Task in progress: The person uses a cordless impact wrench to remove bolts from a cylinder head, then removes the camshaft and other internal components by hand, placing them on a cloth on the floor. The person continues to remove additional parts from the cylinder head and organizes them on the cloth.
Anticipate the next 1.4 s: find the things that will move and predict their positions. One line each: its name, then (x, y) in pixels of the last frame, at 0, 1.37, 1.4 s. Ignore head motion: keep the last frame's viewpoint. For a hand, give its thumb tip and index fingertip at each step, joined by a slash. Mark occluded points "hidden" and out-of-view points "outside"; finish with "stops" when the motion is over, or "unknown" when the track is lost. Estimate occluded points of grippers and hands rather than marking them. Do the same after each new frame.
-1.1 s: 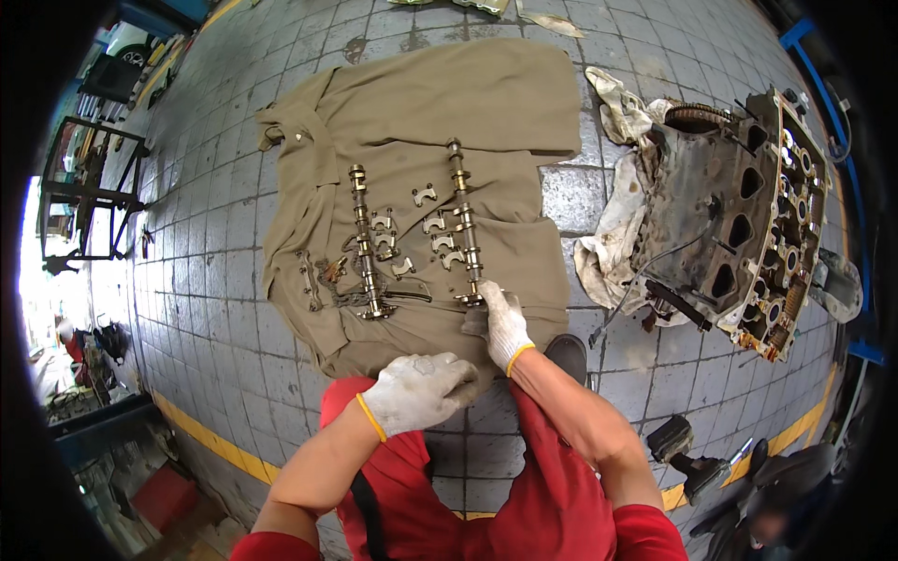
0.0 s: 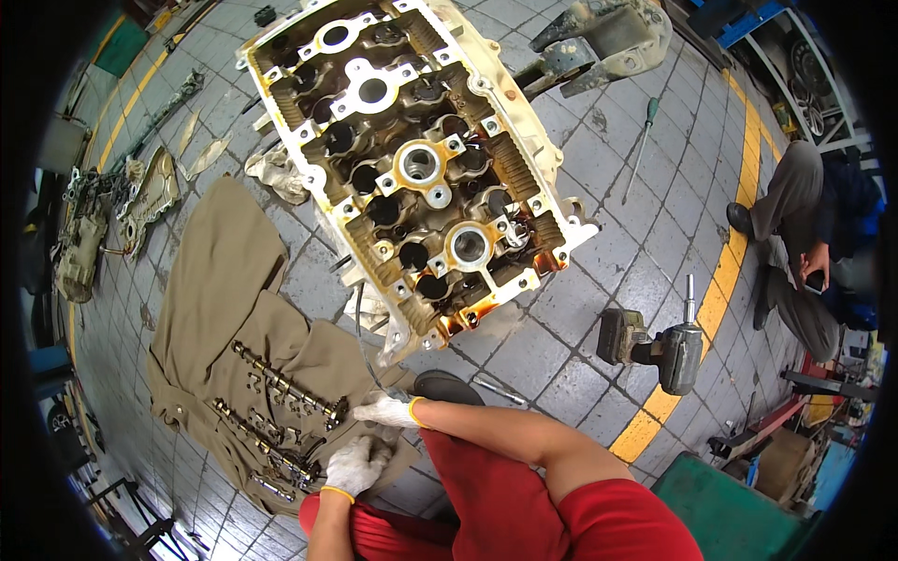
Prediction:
left hand: (389, 453)/(377, 448) (418, 470)/(410, 459) (419, 475)/(413, 466)
right hand: (349, 412)/(360, 417) (387, 451)/(389, 436) (394, 458)/(397, 442)

